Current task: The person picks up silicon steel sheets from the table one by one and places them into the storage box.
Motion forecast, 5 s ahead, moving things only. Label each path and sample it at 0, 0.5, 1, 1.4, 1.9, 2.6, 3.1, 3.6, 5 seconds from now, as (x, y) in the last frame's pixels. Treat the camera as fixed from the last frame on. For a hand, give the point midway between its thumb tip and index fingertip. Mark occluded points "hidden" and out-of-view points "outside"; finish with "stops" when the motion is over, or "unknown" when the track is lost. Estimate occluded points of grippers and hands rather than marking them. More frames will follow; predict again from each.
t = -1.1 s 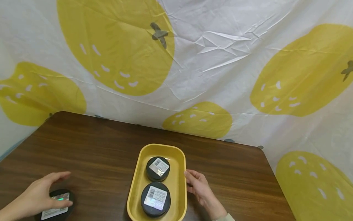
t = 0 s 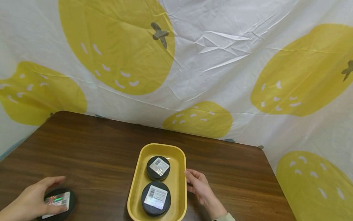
black round disc with white label: (56, 204) (56, 204) (56, 204) (56, 204) (57, 203) (62, 188) (79, 175) (84, 171) (111, 161)
left hand: (72, 185) (72, 187) (74, 188) (72, 191) (71, 194) (73, 181) (89, 170) (94, 166) (119, 157)

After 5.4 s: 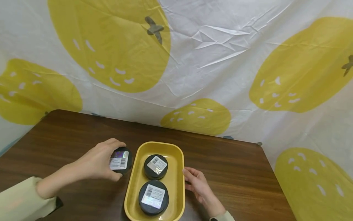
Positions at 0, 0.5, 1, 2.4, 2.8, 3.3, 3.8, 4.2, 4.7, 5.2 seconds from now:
black round disc with white label: (119, 160) (125, 158) (134, 157) (153, 161) (158, 162) stops
left hand: (125, 157) (130, 155) (139, 154) (156, 158) (160, 158) stops

